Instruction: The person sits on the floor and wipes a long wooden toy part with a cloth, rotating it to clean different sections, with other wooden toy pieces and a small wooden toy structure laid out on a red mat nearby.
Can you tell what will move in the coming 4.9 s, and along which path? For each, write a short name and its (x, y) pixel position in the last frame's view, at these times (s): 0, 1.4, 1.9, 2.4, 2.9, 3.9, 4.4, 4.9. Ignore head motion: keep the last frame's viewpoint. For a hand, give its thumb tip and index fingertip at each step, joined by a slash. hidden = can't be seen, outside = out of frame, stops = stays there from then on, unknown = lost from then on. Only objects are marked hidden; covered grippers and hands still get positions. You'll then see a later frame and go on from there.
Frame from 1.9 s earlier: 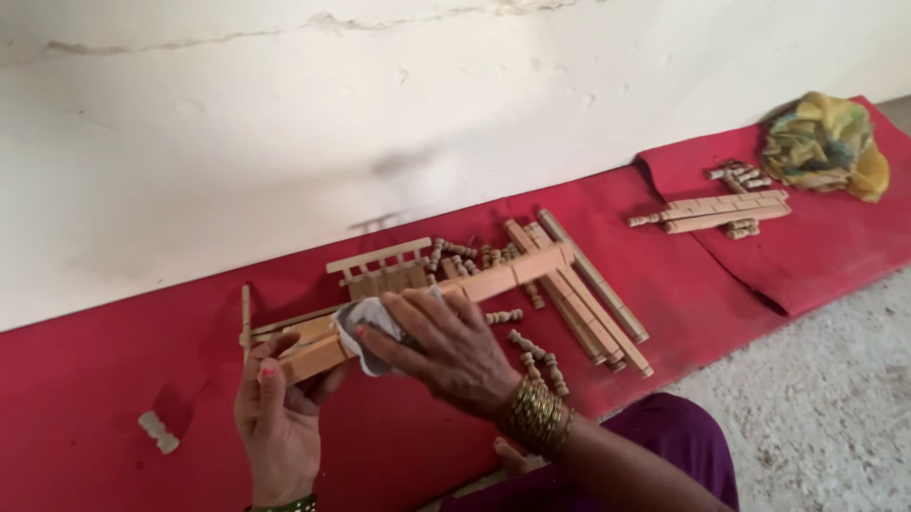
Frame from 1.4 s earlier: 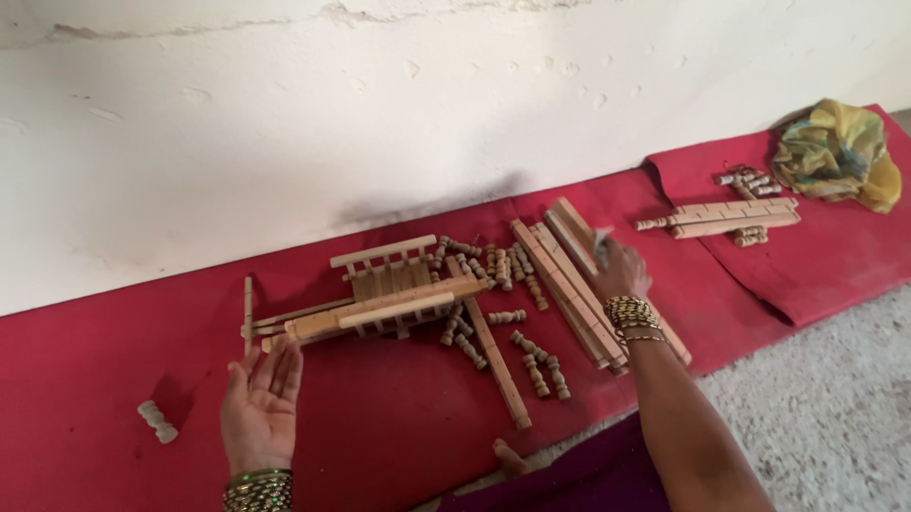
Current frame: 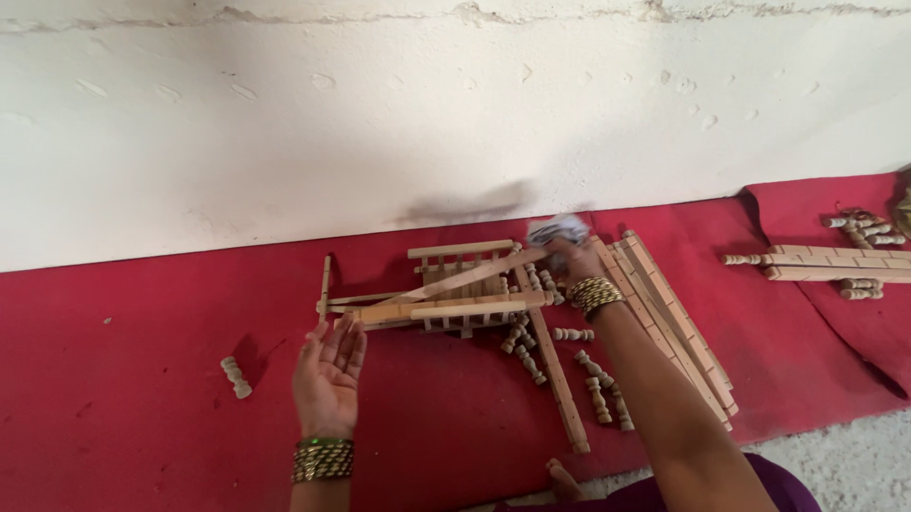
small grey-white cloth: (557, 232) (615, 283) (579, 287) (445, 344) (535, 283) (521, 311) (412, 363) (590, 270)
long grooved wooden stick: (450, 283) (454, 331) (474, 329) (519, 331) (496, 324) (481, 298) (511, 313) (510, 330)
left hand: (309, 334)/(329, 323) (331, 346)/(346, 331) (380, 344)/(394, 329) (417, 347)/(432, 330) (400, 353)/(417, 330) (365, 358)/(389, 329) (404, 360)/(417, 338) (382, 360)/(409, 337)
right hand: (537, 227)/(543, 221) (625, 257)/(608, 264) (562, 281)/(567, 273) (458, 330)/(445, 336) (519, 299)/(517, 288) (516, 316)/(520, 304) (432, 372)/(424, 355) (583, 272)/(582, 265)

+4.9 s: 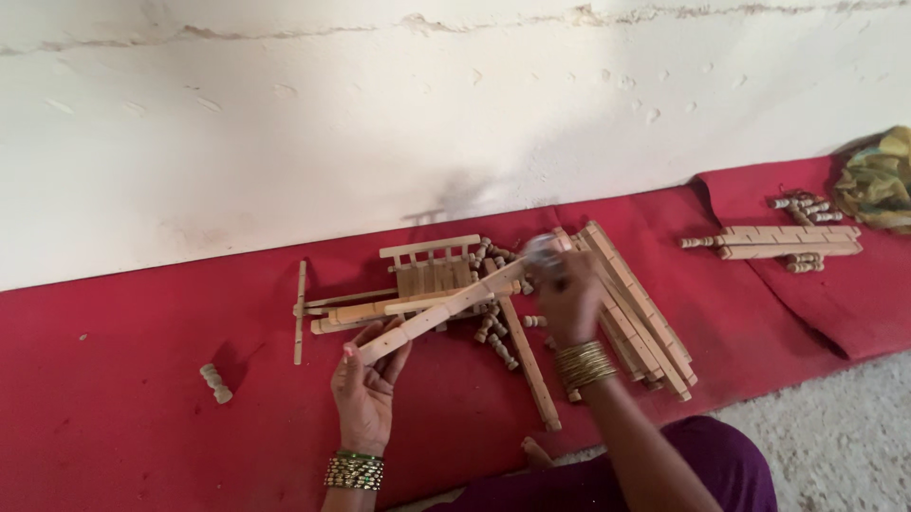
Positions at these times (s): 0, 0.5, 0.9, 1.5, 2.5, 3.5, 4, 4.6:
small grey-white cloth: (542, 255) (523, 267) (395, 364) (580, 252) (450, 313) (496, 274) (550, 257) (507, 259)
left hand: (348, 345)/(375, 324) (335, 351)/(361, 331) (350, 353)/(381, 327) (347, 346)/(374, 327) (368, 348)/(387, 329) (364, 349)/(379, 327) (364, 347)/(380, 325) (355, 349)/(373, 329)
right hand: (536, 256)/(535, 250) (520, 267)/(516, 272) (414, 365)/(401, 352) (588, 255)/(585, 234) (455, 314)/(446, 317) (499, 274)/(485, 288) (553, 257)/(547, 249) (519, 259)/(508, 265)

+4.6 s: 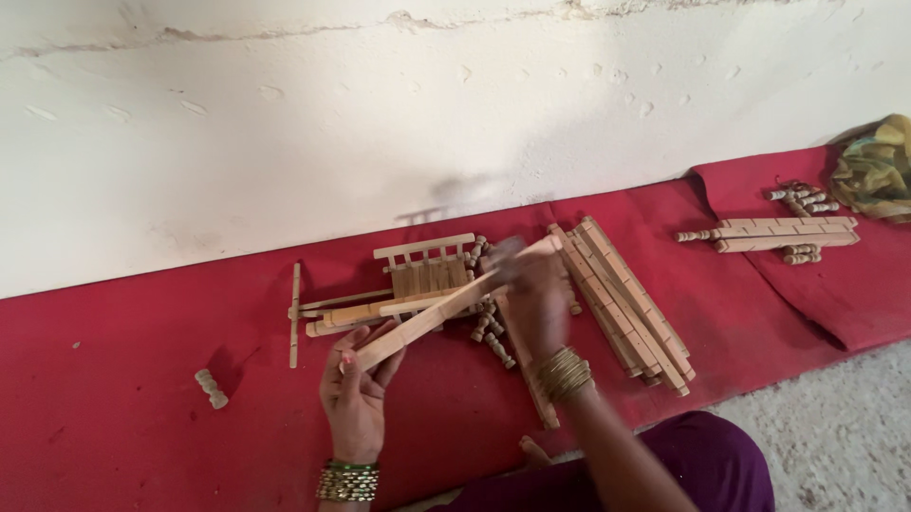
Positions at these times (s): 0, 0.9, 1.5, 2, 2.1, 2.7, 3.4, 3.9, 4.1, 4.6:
small grey-white cloth: (503, 257) (569, 243) (472, 285) (550, 243) (529, 248) (557, 244) (546, 254) (473, 287) (570, 246) (557, 247)
left hand: (352, 351)/(370, 330) (343, 345)/(362, 327) (349, 344)/(374, 338) (347, 343)/(374, 334) (359, 345)/(385, 331) (323, 347)/(362, 331) (320, 343)/(360, 329) (331, 350)/(367, 334) (330, 351)/(371, 332) (334, 342)/(367, 331)
right hand: (514, 258)/(503, 263) (560, 247)/(563, 226) (511, 266)/(481, 271) (547, 239)/(551, 227) (529, 253)/(530, 244) (546, 246)/(553, 239) (550, 259)/(543, 235) (486, 290)/(472, 293) (564, 248)/(570, 228) (556, 247)/(568, 217)

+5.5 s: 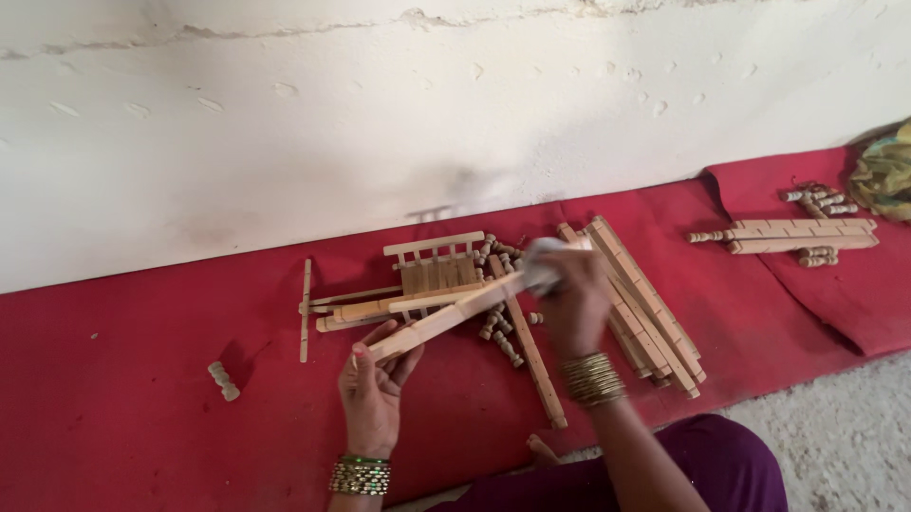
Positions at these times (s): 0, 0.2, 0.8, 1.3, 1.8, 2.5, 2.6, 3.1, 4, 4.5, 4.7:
small grey-white cloth: (541, 265) (396, 348) (455, 291) (553, 251) (453, 300) (566, 245) (531, 261) (526, 261) (557, 255) (455, 307) (580, 251)
long grooved wooden stick: (468, 304) (470, 286) (459, 292) (457, 305) (468, 294) (459, 300) (455, 304) (457, 303) (450, 306) (462, 305) (454, 311)
left hand: (359, 346)/(390, 326) (364, 350)/(390, 329) (354, 350)/(383, 325) (348, 347)/(378, 328) (360, 348)/(386, 327) (345, 336)/(376, 327) (348, 338)/(377, 326) (343, 345)/(369, 330) (350, 345)/(375, 326) stops
right hand: (533, 261)/(539, 255) (415, 355)/(403, 343) (465, 317)/(458, 299) (555, 242)/(557, 236) (470, 312)/(470, 310) (567, 248)/(568, 247) (529, 257)/(528, 261) (525, 258)/(513, 260) (545, 245)/(540, 245) (476, 308)/(471, 318) (582, 247)/(578, 238)

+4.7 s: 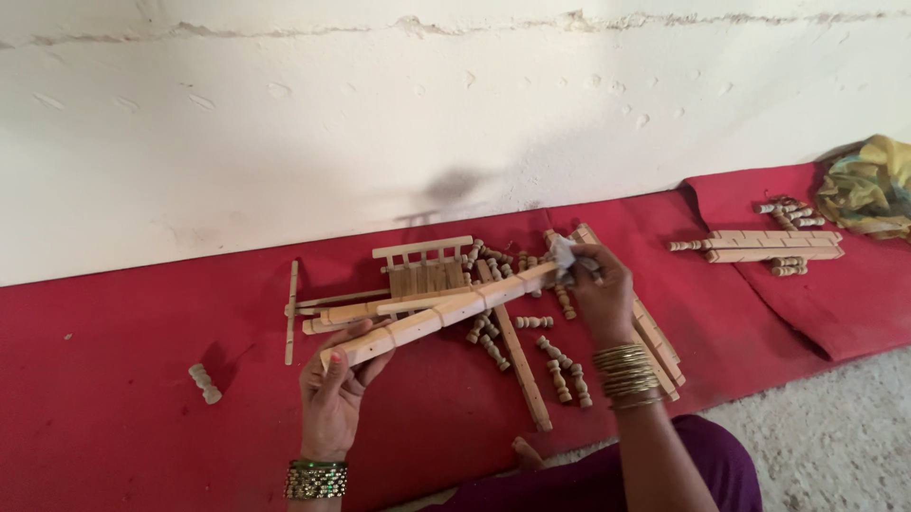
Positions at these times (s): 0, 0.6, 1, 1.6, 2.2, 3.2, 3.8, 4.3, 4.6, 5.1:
small grey-white cloth: (565, 256) (529, 267) (404, 329) (377, 350) (444, 309) (559, 271) (456, 302) (357, 338) (490, 289) (338, 342)
long grooved wooden stick: (443, 313) (448, 305) (460, 293) (473, 322) (460, 306) (438, 310) (441, 310) (473, 317) (426, 312) (446, 302)
left hand: (336, 349)/(364, 327) (335, 338)/(373, 327) (342, 344)/(373, 330) (342, 340)/(379, 332) (330, 339)/(369, 321) (324, 327)/(359, 317) (317, 337)/(347, 323) (331, 339)/(368, 324) (284, 341)/(327, 323) (310, 344)/(343, 322)
right hand: (568, 253)/(564, 244) (531, 263)/(526, 265) (431, 329)/(417, 326) (401, 363)/(375, 352) (453, 318)/(442, 298) (564, 276)/(563, 265) (468, 309)/(463, 312) (379, 353)/(364, 338) (495, 294)/(483, 288) (356, 369)/(333, 354)

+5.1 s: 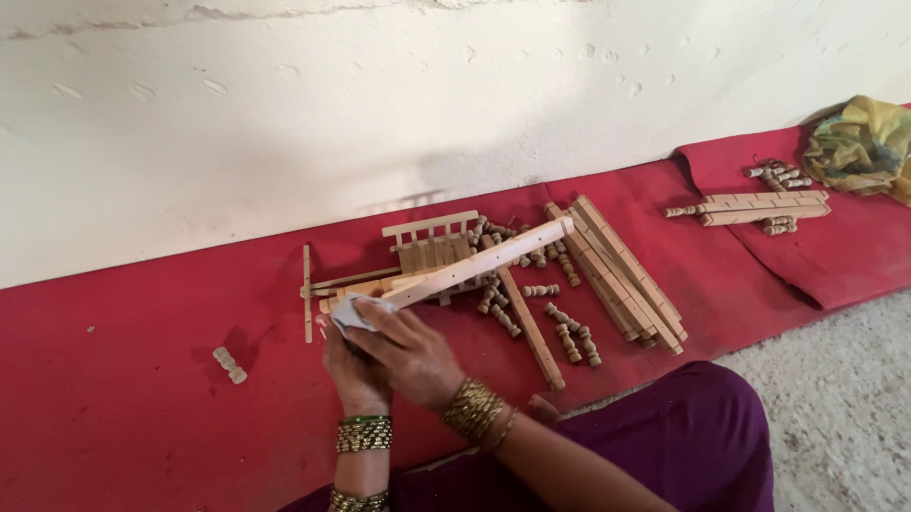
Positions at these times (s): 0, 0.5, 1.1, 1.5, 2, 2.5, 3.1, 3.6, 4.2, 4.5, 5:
small grey-white cloth: (356, 313) (543, 219) (500, 247) (424, 290) (395, 316) (561, 236) (450, 288) (522, 235) (505, 250) (494, 270) (524, 246)
long grooved wooden stick: (454, 273) (437, 277) (465, 268) (463, 265) (477, 272) (463, 280) (460, 271) (452, 276) (456, 279) (461, 284) (449, 285)
left hand: (328, 319)/(357, 299) (314, 316)/(345, 293) (338, 307)/(371, 294) (328, 313)/(364, 295) (348, 318)/(387, 300) (338, 315)/(376, 296) (369, 317)/(390, 294) (352, 314)/(382, 295) (342, 322)/(372, 302) (354, 319)/(386, 303) (339, 320)/(372, 303)
right hand: (375, 338)/(352, 324) (549, 220)/(542, 205) (495, 257)/(486, 256) (447, 286)/(421, 283) (407, 335)/(396, 321) (570, 238)/(565, 238) (447, 274)/(449, 269) (514, 221)/(515, 220) (510, 252)/(497, 255) (499, 267)/(489, 263) (525, 241)/(522, 237)

